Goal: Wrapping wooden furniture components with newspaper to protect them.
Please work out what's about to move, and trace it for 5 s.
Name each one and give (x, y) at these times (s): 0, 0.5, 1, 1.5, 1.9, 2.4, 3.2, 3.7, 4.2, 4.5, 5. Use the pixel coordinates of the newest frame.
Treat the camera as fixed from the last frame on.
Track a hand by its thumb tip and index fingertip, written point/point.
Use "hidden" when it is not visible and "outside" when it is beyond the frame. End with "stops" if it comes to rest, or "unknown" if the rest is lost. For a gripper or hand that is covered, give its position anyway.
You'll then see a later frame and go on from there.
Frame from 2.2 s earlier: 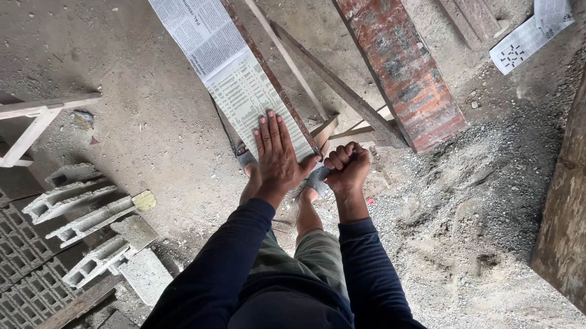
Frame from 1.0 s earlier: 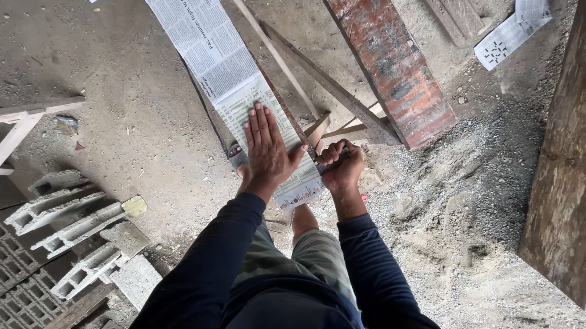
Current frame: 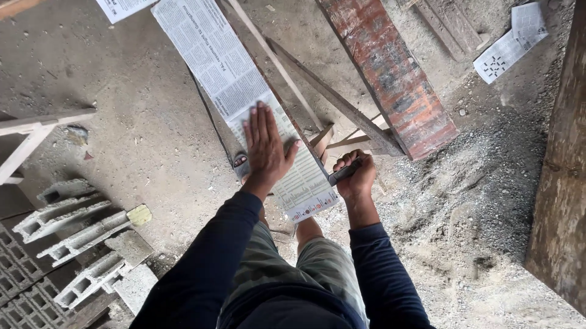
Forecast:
folded newspaper strip with green tables: (247, 102) (251, 108) (252, 111) (252, 110) (249, 112) (244, 110) (238, 96) (232, 89) (233, 87) (238, 94) (247, 88)
metal try square: (331, 179) (333, 182) (330, 183) (320, 166) (315, 160) (305, 144) (301, 131) (293, 116) (281, 84) (277, 88) (275, 76)
left hand: (298, 140)/(263, 109) (299, 138)/(266, 108) (301, 135)/(264, 107) (300, 135)/(264, 105) (302, 137)/(261, 105) (297, 138)/(259, 107) (275, 82)/(238, 59) (269, 78)/(235, 55) (270, 77)/(235, 51) (246, 41)/(217, 18) (239, 20)/outside
right hand: (361, 154)/(353, 159) (358, 158)/(351, 164) (354, 157)/(350, 167) (347, 138)/(340, 146) (342, 132)/(338, 140) (329, 114)/(327, 122) (326, 103)/(322, 111) (317, 86)/(316, 94) (305, 52)/(301, 58) (300, 50)/(295, 59) (298, 43)/(296, 51)

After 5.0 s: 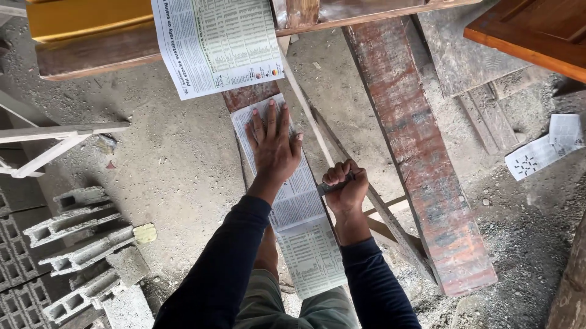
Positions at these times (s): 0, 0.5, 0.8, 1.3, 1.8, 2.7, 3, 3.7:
metal try square: (321, 188) (322, 186) (323, 187) (322, 185) (321, 180) (309, 156) (301, 143) (379, 155)
left hand: (301, 132)/(283, 102) (301, 130)/(281, 101) (298, 128)/(287, 102) (294, 124)/(273, 98) (295, 123)/(263, 101) (291, 122)/(261, 101) (291, 123)/(260, 102) (291, 125)/(267, 99)
right hand: (351, 163)/(348, 172) (350, 163)/(346, 171) (349, 162)/(346, 171) (350, 161)/(347, 170) (348, 155)/(345, 164) (346, 134)/(345, 143) (345, 122)/(344, 131) (458, 176)/(447, 193)

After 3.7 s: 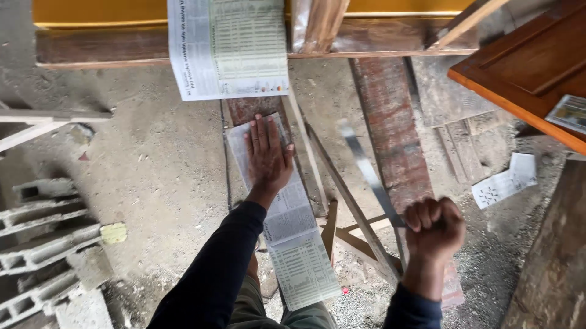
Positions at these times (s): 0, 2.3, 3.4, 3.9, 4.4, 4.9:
folded newspaper strip with green tables: (286, 214) (171, 37) hidden hidden outside outside
metal try square: (374, 181) (413, 221) stops
Business section newspaper sheet: (229, 48) (229, 48) (266, 82) (249, 42) (245, 94) (272, 160)
left hand: (292, 144)/(271, 118) outside unknown
right hand: (443, 206)/(433, 221) (170, 88)/(185, 87) (302, 144)/(319, 147) (299, 128)/(300, 131) (292, 213)/(302, 216) (287, 263)/(311, 265)

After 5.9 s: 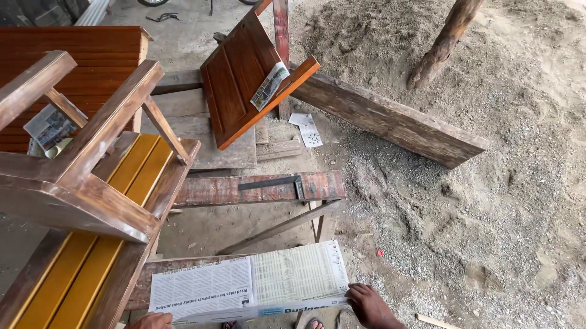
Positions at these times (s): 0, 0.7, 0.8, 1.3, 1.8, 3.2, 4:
Business section newspaper sheet: (252, 285) (280, 275) (281, 272) (280, 270) (267, 273) (269, 264) (267, 257)
left hand: (174, 325)/(169, 323) (186, 306)/(187, 302) (183, 300)/(184, 296) (189, 300)/(185, 289) (170, 299)/(175, 301) (171, 295)/(173, 288) (174, 282)/(178, 283)
right hand: (348, 302)/(348, 296) (364, 270)/(365, 276) (364, 267)/(364, 273) (364, 251)/(364, 259) (367, 255)/(362, 259) (364, 266)/(362, 268) (359, 250)/(358, 251)

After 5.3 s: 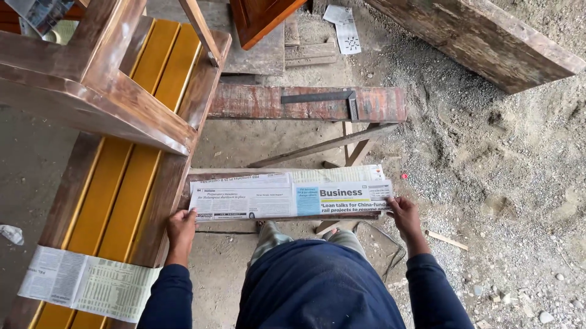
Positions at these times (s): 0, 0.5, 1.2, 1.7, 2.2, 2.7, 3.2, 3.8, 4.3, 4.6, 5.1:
Business section newspaper sheet: (292, 195) (289, 203) (290, 200) (296, 200) (303, 200) (299, 201) (301, 201) (297, 200) (294, 200) stops
left hand: (196, 207)/(198, 216) (193, 211)/(193, 220) (193, 209)/(192, 217) (205, 205)/(196, 211) (207, 200)/(204, 206) (205, 196)/(201, 204) (203, 193)/(203, 203) (202, 189)/(200, 204) (200, 190)/(197, 204) stops
right hand: (390, 197)/(389, 204) (387, 212)/(385, 212) (383, 204)/(384, 211) (387, 205)/(390, 206) (396, 196)/(394, 200) (391, 195)/(389, 196) (392, 192)/(391, 197) (391, 191)/(390, 194) (385, 190)/(383, 193) stops

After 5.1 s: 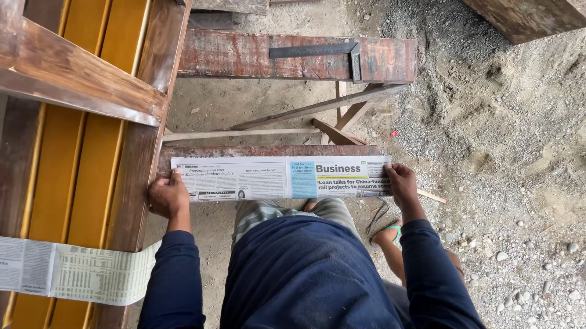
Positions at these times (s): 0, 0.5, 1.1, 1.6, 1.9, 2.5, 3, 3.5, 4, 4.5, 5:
Business section newspaper sheet: (286, 177) (290, 177) (299, 176) (298, 177) (297, 177) (298, 170) (299, 171) (294, 167) (292, 166) (286, 164) (287, 162)
left hand: (178, 169)/(177, 184) (181, 169)/(181, 183) (190, 167)/(188, 183) (188, 166)/(188, 181) (188, 166)/(187, 182) (188, 163)/(184, 171) (188, 160)/(185, 156) (234, 165)/(193, 159) (234, 162)/(189, 157) (236, 162)/(196, 152) (236, 161)/(199, 153)
right hand: (386, 164)/(383, 168) (388, 164)/(386, 168) (397, 165)/(394, 168) (396, 163)/(392, 168) (396, 164)/(393, 168) (394, 154)/(392, 158) (394, 156)/(391, 160) (388, 153)/(387, 157) (293, 154)/(295, 137) (286, 154)/(290, 144) (289, 152)/(294, 146)

